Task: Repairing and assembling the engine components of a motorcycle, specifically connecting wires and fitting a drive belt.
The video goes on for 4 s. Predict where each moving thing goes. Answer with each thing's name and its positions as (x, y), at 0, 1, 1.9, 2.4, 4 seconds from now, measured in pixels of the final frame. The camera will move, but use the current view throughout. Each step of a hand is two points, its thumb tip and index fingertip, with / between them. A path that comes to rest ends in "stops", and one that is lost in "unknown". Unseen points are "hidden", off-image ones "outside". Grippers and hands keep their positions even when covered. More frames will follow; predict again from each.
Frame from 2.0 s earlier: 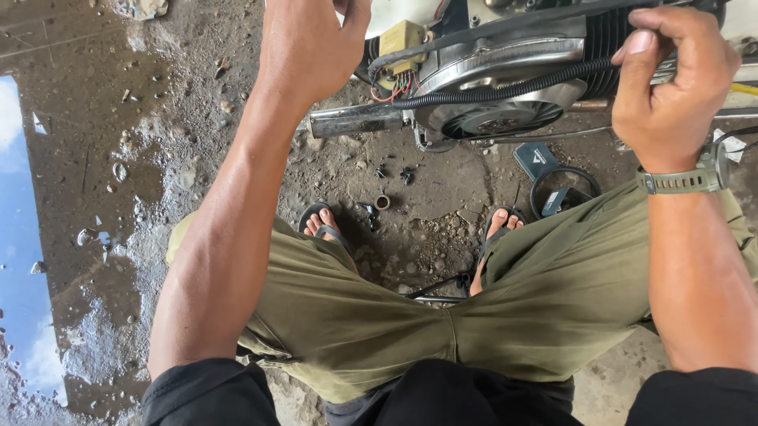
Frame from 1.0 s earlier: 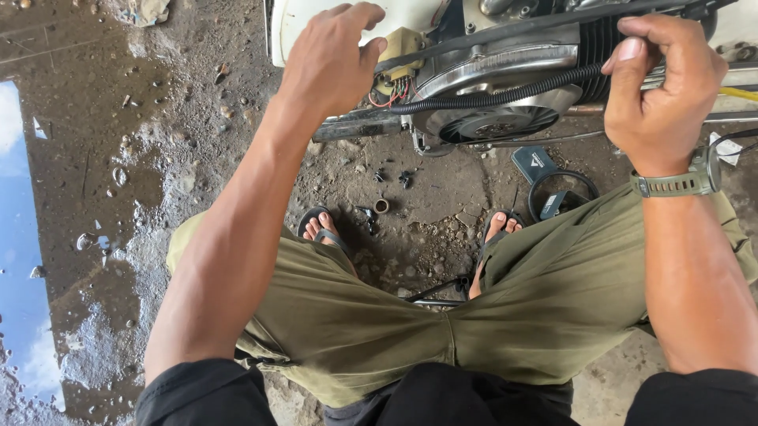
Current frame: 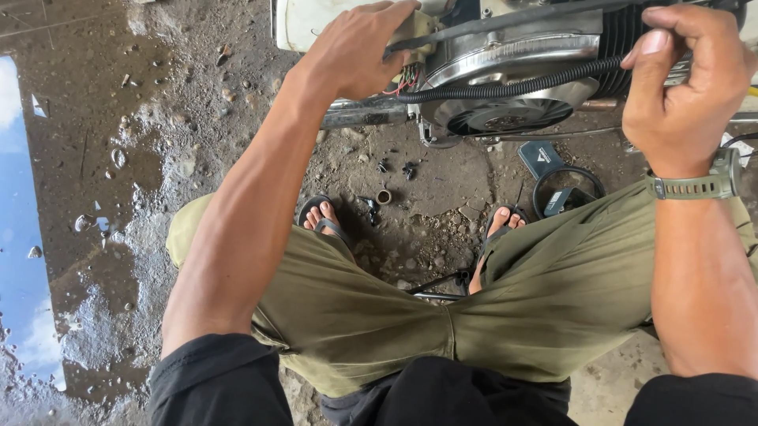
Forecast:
left hand: (405, 58)/(417, 9) (412, 59)/(399, 32) (422, 37)/(407, 37) (399, 35)/(395, 15) (521, 121)/(511, 104)
right hand: (659, 28)/(655, 20) (661, 31)/(651, 25) (675, 30)/(664, 45) (672, 31)/(664, 46) outside/(756, 197)

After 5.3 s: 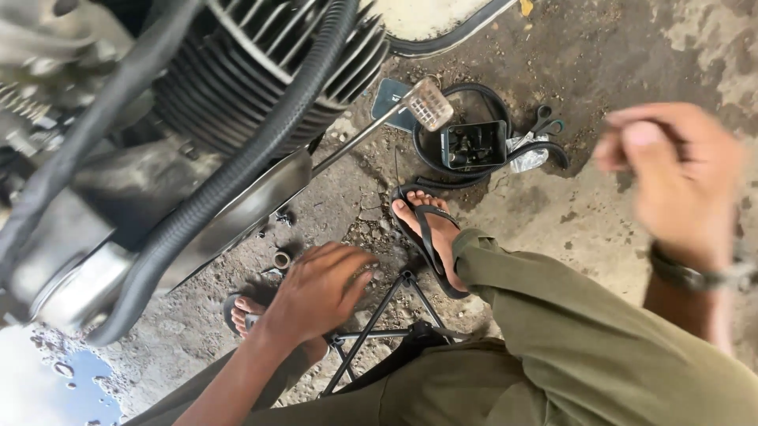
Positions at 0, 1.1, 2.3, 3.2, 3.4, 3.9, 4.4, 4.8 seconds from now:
left hand: (371, 273)/(373, 259) (459, 195)/(454, 160) (474, 152)/(470, 136) (456, 143)/(459, 136) (455, 147)/(460, 137) (446, 152)/(452, 141) (452, 148)/(450, 138) (448, 148)/(445, 139)
right hand: (540, 142)/(520, 134) (480, 141)/(492, 139) (560, 148)/(561, 147) (558, 150)/(561, 151) (548, 151)/(551, 154) (546, 162)/(556, 152) (487, 141)/(486, 137) (478, 150)/(475, 139)

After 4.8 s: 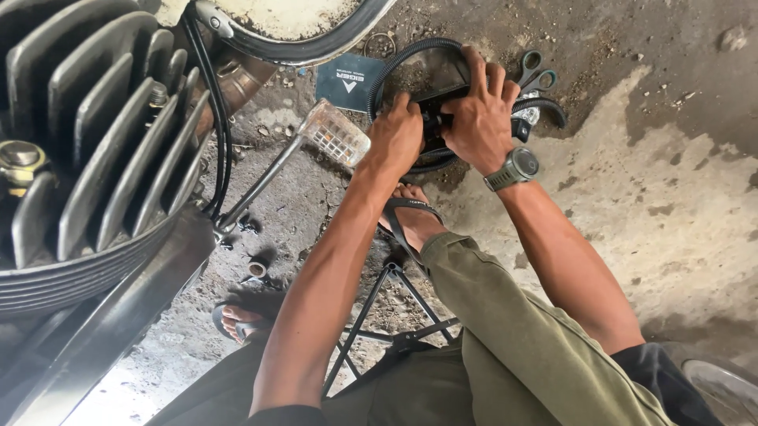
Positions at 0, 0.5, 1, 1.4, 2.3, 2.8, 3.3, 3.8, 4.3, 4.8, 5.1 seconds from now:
small dark wire connector piece: hidden hidden hidden hidden hidden hidden hidden (335, 227) (303, 276) outside outside
left hand: (413, 129)/(408, 117) (408, 128)/(408, 121) (417, 134)/(405, 121) (418, 133)/(409, 124) (429, 152)/(424, 139) (448, 175)/(432, 144) (430, 158)/(428, 133) (331, 232)/(349, 234) (294, 299)/(330, 268) outside outside
right hand: (448, 127)/(443, 115) (445, 118)/(448, 113) (501, 121)/(504, 117) (483, 124)/(486, 119) (469, 130)/(467, 124) (481, 127)/(481, 109) (418, 173)/(420, 143) (440, 287)/(421, 232) unknown

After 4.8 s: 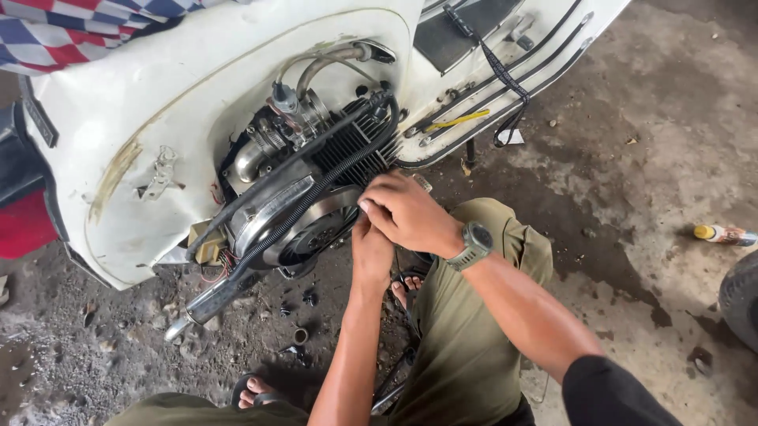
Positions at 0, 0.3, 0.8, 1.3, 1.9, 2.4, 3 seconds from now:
small dark wire connector piece: (361, 207) (363, 204) (359, 203) (347, 205) (344, 208) stops
left hand: (385, 195)/(412, 205) (379, 193)/(394, 191) (374, 195)/(391, 191) (367, 198)/(381, 203) (368, 196)/(382, 201) (370, 197)/(384, 201) (373, 201)/(387, 205)

